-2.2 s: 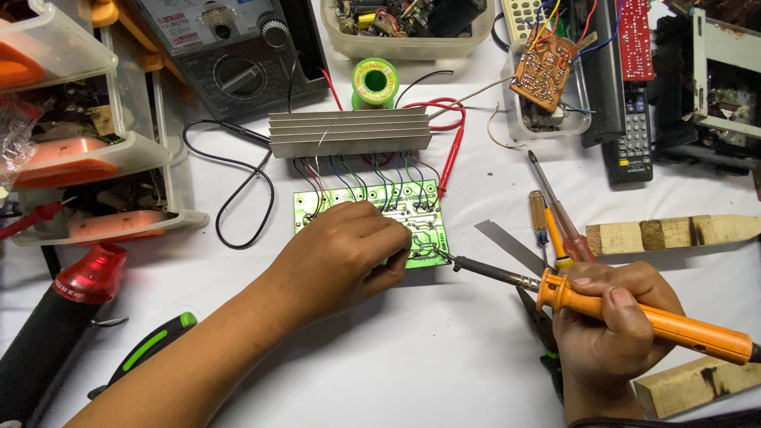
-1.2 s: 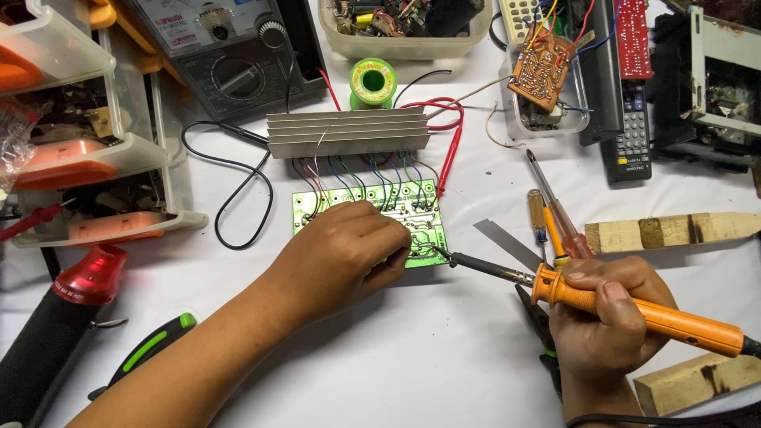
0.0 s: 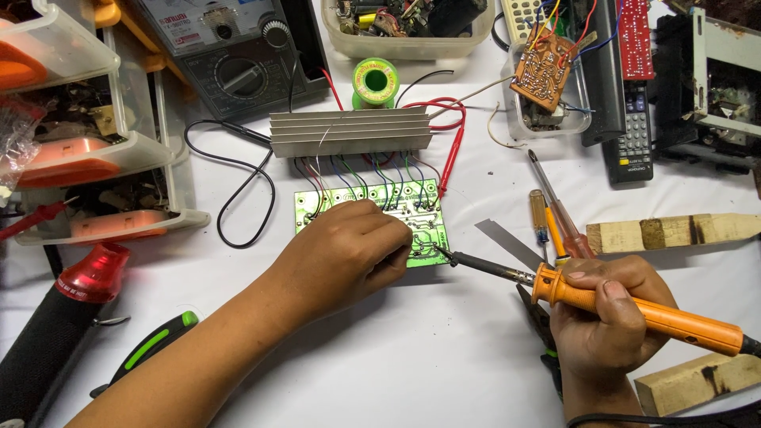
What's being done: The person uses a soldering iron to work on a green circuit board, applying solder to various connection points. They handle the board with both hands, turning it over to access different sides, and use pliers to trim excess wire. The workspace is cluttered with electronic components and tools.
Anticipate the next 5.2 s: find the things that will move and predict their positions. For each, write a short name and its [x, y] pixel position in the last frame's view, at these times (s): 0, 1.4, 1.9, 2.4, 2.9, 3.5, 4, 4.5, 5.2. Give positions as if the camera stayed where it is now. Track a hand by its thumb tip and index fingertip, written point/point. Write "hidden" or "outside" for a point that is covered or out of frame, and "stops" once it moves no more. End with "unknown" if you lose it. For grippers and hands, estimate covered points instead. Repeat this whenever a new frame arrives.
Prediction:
orange soldering iron: [591, 301] [590, 297] [590, 297] [589, 295] [597, 294] [581, 297] [575, 295] stops
left hand: [399, 241]/[387, 253] [399, 240]/[387, 252] [394, 241]/[389, 249] [390, 241]/[387, 249] [390, 243]/[387, 247] [381, 240]/[373, 246] stops
right hand: [608, 291]/[589, 293] [607, 288]/[581, 285] [606, 288]/[580, 285] [605, 286]/[578, 281] [620, 285]/[591, 289] [597, 288]/[575, 290] [591, 286]/[568, 286] stops

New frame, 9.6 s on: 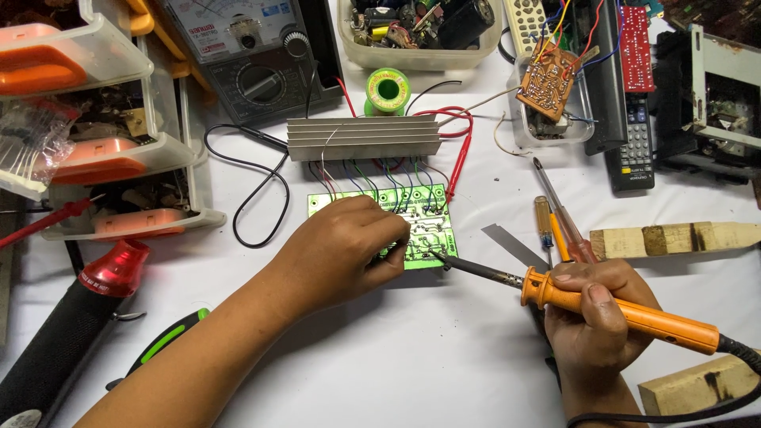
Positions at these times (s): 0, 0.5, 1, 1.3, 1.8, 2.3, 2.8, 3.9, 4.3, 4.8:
orange soldering iron: [579, 303] [580, 302] [580, 302] [580, 302] [589, 294] [588, 286] [591, 277] [580, 280] stops
left hand: [393, 241]/[390, 246] [393, 241]/[390, 246] [393, 240]/[387, 245] [392, 241]/[389, 245] [403, 235]/[402, 234] [399, 223]/[388, 228] [413, 215]/[402, 211] [398, 229]/[395, 235] stops
right hand: [591, 292]/[571, 294] [593, 290]/[571, 294] [593, 293]/[571, 292] [592, 292]/[571, 294] [609, 288]/[582, 283] [607, 281]/[578, 275] [613, 271]/[587, 270] [598, 270]/[569, 271] stops

